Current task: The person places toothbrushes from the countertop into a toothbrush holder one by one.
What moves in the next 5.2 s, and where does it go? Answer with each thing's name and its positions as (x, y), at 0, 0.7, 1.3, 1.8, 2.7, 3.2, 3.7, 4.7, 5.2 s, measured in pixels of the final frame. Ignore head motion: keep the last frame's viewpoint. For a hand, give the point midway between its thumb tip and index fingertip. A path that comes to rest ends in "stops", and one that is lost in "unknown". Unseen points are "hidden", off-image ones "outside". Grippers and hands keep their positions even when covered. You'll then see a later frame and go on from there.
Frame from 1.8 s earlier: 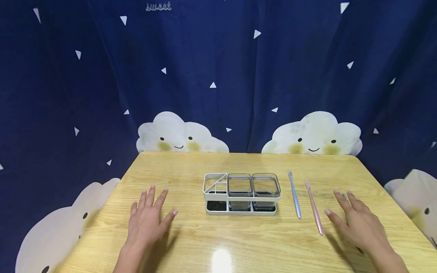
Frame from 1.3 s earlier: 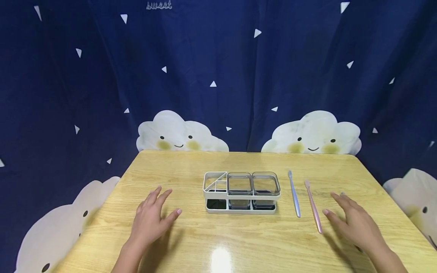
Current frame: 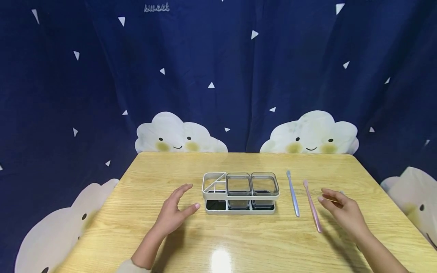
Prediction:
left hand: (197, 194) (204, 187) (207, 186) stops
right hand: (322, 192) (318, 188) (312, 185) (307, 183) (312, 187) (312, 189) (311, 195) (312, 196) (308, 193)

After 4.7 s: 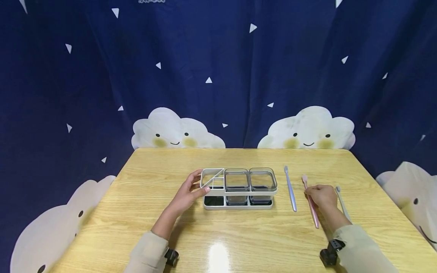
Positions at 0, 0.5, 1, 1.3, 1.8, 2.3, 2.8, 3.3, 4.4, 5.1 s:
pink toothbrush: (311, 202) (310, 201) (310, 199) (309, 195) (303, 191) (297, 183) (291, 177) (285, 169) (260, 157) (242, 160)
right hand: (309, 192) (306, 189) (306, 185) (307, 180) (302, 176) (297, 170) (291, 165) (286, 160) (264, 152) (247, 154)

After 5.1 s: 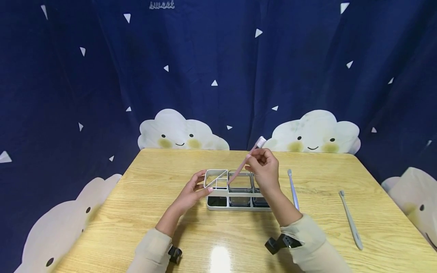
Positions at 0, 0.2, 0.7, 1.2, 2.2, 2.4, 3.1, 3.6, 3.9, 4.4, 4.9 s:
pink toothbrush: (246, 161) (241, 162) (231, 169) (226, 178) stops
right hand: (251, 155) (246, 156) (234, 167) (229, 173) (229, 174) (236, 173) (250, 173) (263, 173) (271, 173) (285, 174) (295, 174)

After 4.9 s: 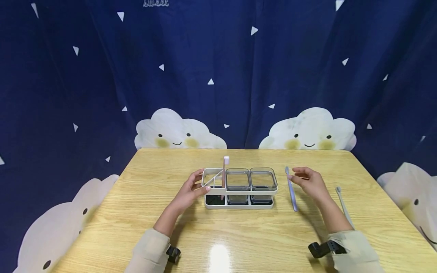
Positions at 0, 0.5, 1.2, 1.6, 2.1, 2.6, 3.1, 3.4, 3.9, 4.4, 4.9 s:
right hand: (293, 172) (295, 173) (292, 176) (292, 177) (291, 180) (291, 182) (291, 182) (291, 182) (294, 177) (295, 172) (294, 169)

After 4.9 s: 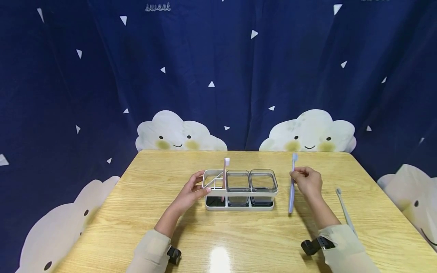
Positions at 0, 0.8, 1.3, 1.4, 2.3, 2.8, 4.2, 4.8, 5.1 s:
blue toothbrush: (292, 184) (291, 181) (287, 181) (286, 181) (273, 172) (263, 168) (239, 163) (228, 170) (224, 178)
right hand: (294, 170) (293, 169) (289, 170) (288, 169) (275, 164) (267, 160) (243, 158) (232, 168) (227, 172)

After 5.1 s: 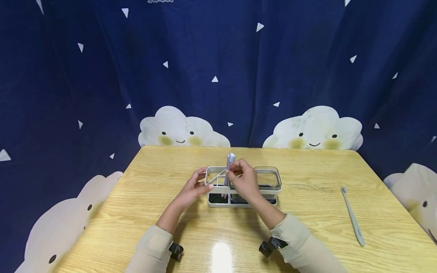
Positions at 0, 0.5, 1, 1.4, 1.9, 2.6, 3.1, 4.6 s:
right hand: (230, 170) (229, 173) (229, 176) (236, 173) (249, 172) (266, 180) (278, 184) (317, 194)

